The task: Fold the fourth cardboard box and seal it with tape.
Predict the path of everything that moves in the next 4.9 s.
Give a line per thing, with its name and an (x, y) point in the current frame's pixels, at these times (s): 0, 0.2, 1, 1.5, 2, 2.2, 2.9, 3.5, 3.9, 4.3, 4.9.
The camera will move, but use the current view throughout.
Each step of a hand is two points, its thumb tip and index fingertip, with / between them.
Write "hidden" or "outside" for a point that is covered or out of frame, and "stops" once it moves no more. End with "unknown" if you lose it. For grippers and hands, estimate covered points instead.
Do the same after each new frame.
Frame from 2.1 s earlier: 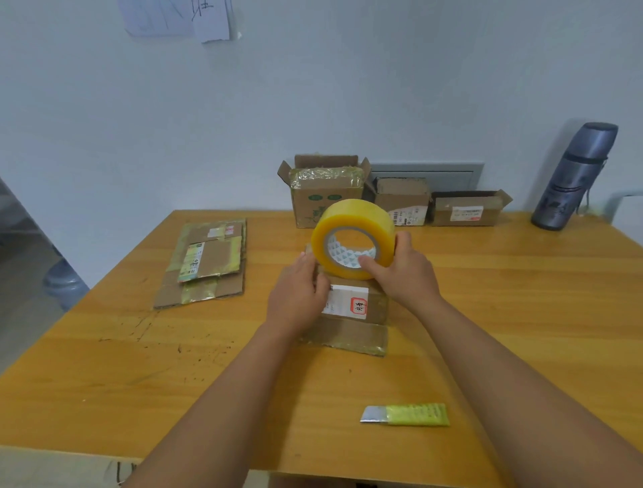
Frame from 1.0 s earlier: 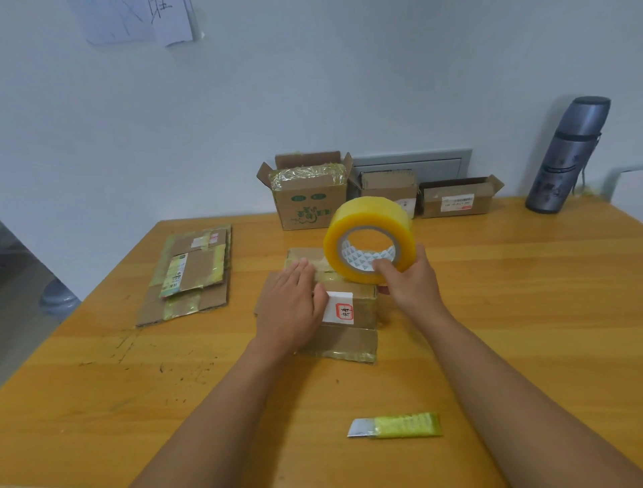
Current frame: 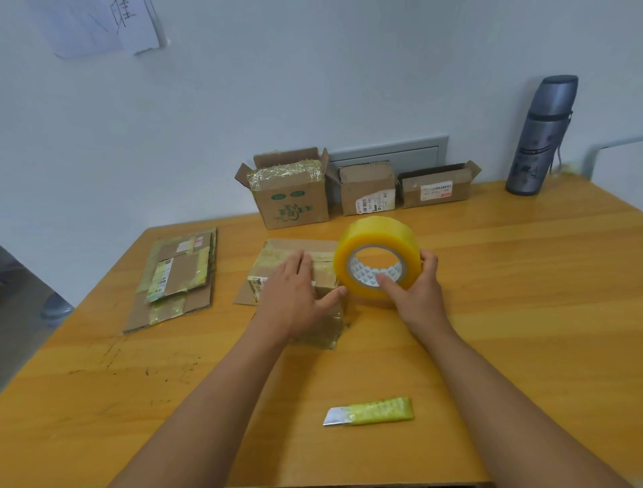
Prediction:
yellow packing tape roll: (377, 260) (375, 260) (377, 273) (408, 288) (437, 285) (465, 281) (471, 283) stops
small cardboard box with white label: (296, 287) (294, 287) (289, 279) (278, 274) (272, 274) (273, 272) (272, 276) (270, 276) stops
yellow utility knife: (369, 412) (369, 412) (369, 412) (369, 412) (369, 412) (369, 412) (369, 412) (355, 400) (370, 335) (322, 261) (346, 214)
left hand: (344, 285)/(309, 245) (340, 284)/(316, 249) (324, 273)/(324, 246) (304, 265)/(305, 244) (302, 266)/(303, 244) (305, 264)/(305, 243) (316, 273)/(304, 253) (311, 282)/(304, 250) stops
right hand: (378, 275)/(410, 252) (380, 275)/(409, 254) (389, 284)/(411, 246) (420, 288)/(435, 232) (459, 291)/(480, 256) (489, 288)/(511, 264) (450, 311)/(463, 283) (355, 403)/(368, 394) (348, 317)/(343, 322) (328, 256)/(312, 245) (323, 217)/(325, 236)

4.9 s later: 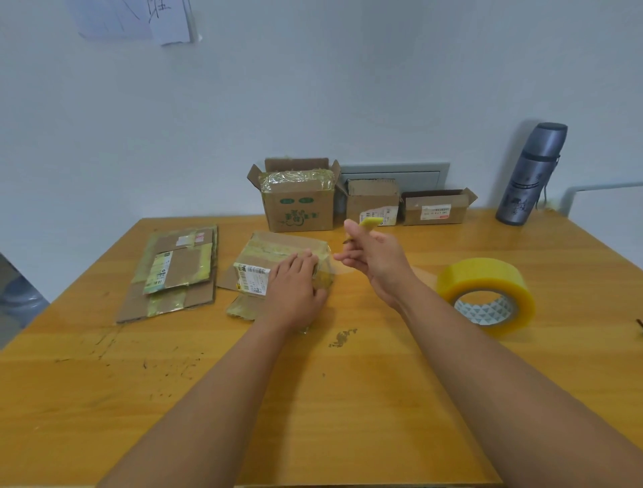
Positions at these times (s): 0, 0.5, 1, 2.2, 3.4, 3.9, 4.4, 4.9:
small cardboard box with white label: (279, 272) (280, 271) (281, 271) (275, 261) stops
yellow utility knife: (368, 223) (361, 222) (383, 219) (363, 230) (334, 238) (330, 241) (347, 225) (333, 235)
left hand: (321, 285)/(315, 252) (321, 285)/(315, 253) (322, 285)/(315, 252) (305, 274)/(305, 249) stops
right hand: (347, 224)/(344, 242) (349, 227)/(345, 221) (368, 226)/(364, 221) (361, 227)/(350, 233) (344, 229)/(333, 235) (337, 231)/(330, 239) (343, 231)/(338, 230) (332, 258)/(324, 238)

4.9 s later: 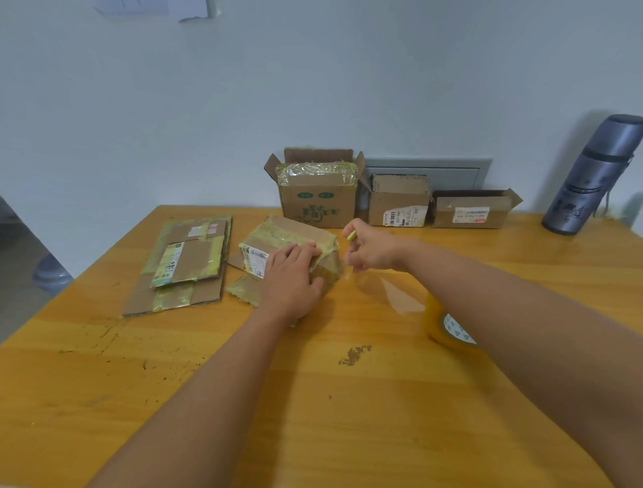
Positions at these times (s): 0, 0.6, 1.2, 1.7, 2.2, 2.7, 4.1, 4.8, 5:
small cardboard box with white label: (287, 260) (285, 258) (286, 257) (284, 254) (282, 254) (285, 257) (275, 275) stops
yellow utility knife: (352, 236) (362, 229) (360, 228) (347, 258) (358, 271) (374, 288) (361, 383) stops
left hand: (318, 274)/(319, 247) (323, 267)/(319, 246) (327, 246)/(318, 252) (321, 249)/(313, 256) (321, 248)/(314, 256) (312, 255)/(310, 264) (280, 296)/(281, 285) stops
right hand: (349, 263)/(342, 239) (359, 250)/(351, 229) (359, 246)/(351, 229) (352, 280)/(340, 258) (347, 273)/(339, 251) (361, 313)/(356, 306) (292, 295)/(298, 286) (298, 298)/(296, 286) (296, 292)/(295, 282)

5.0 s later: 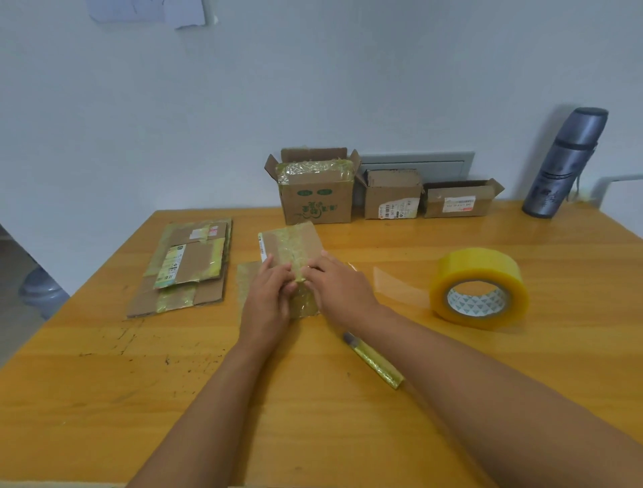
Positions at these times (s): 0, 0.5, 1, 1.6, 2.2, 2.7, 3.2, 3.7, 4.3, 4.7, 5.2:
yellow packing tape roll: (478, 288) (478, 288) (480, 285) (489, 221) (470, 201) (458, 206) (416, 236) (414, 269) (420, 271) (424, 262) (424, 262)
small cardboard box with white label: (289, 265) (302, 261) (316, 256) (307, 255) (307, 255) (307, 255) (307, 255) (307, 255) (316, 250) (312, 255) (313, 258)
left hand: (290, 284)/(294, 276) (292, 283)/(299, 264) (360, 269)/(347, 249) (374, 269)/(392, 232) (419, 271)/(446, 286) (366, 268)/(376, 267) (281, 253)/(290, 258) (266, 239)/(260, 251) (273, 230)/(274, 248) (274, 265)/(275, 276) (271, 263)/(281, 271)
right hand: (308, 282)/(305, 273) (409, 262)/(416, 242) (457, 256)/(486, 264) (474, 191)/(504, 186) (496, 137)/(493, 164) (492, 134)/(488, 180) (415, 194)/(429, 206) (389, 244)/(411, 242) (395, 245)/(406, 238) (368, 258)/(339, 244) (358, 270)/(325, 249)

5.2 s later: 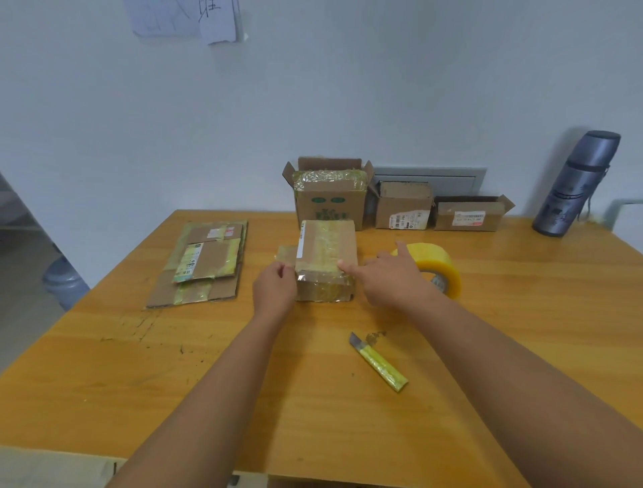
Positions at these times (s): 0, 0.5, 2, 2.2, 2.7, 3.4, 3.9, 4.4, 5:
yellow packing tape roll: (429, 272) (429, 272) (442, 284) (443, 284) (447, 280) stops
small cardboard box with white label: (325, 262) (327, 255) (311, 252) stops
yellow utility knife: (379, 362) (379, 362) (379, 362) (379, 362) (367, 345) (375, 230) (357, 252) (364, 258) (351, 319)
left hand: (285, 264)/(294, 272) (349, 285)/(340, 248) (336, 279)/(324, 247) (334, 280)/(316, 259) (327, 279)/(319, 255) (321, 273)/(322, 253) stops
right hand: (368, 275)/(337, 254) (374, 274)/(346, 246) (451, 280)/(466, 243) (447, 280)/(456, 245) (370, 345)/(368, 339) (361, 233)/(355, 253) (341, 262)/(341, 270) (351, 270)/(349, 285) (354, 321)/(336, 302)

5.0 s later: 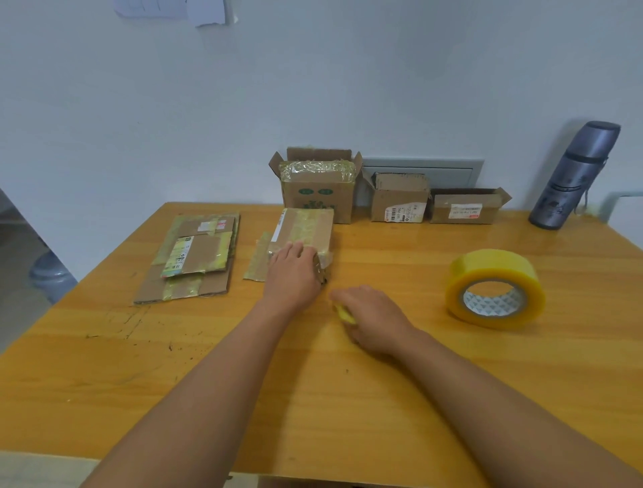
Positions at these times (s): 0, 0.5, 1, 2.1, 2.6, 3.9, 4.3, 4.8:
yellow packing tape roll: (494, 289) (509, 301) (452, 278) (435, 287) (433, 282) (429, 283) (440, 290) (441, 290)
left hand: (315, 270)/(314, 247) (313, 270)/(314, 247) (312, 270)/(313, 245) (321, 260)/(313, 244) (391, 300)/(417, 271) (397, 271)/(401, 261) (398, 269)/(399, 256) (398, 271)/(402, 263)
right hand: (347, 316)/(330, 297) (484, 264)/(491, 267) (472, 248)/(451, 252) (419, 306)/(422, 282) (414, 310)/(416, 288) (421, 301)/(418, 281) (440, 278)/(429, 279) (436, 274)/(427, 279)

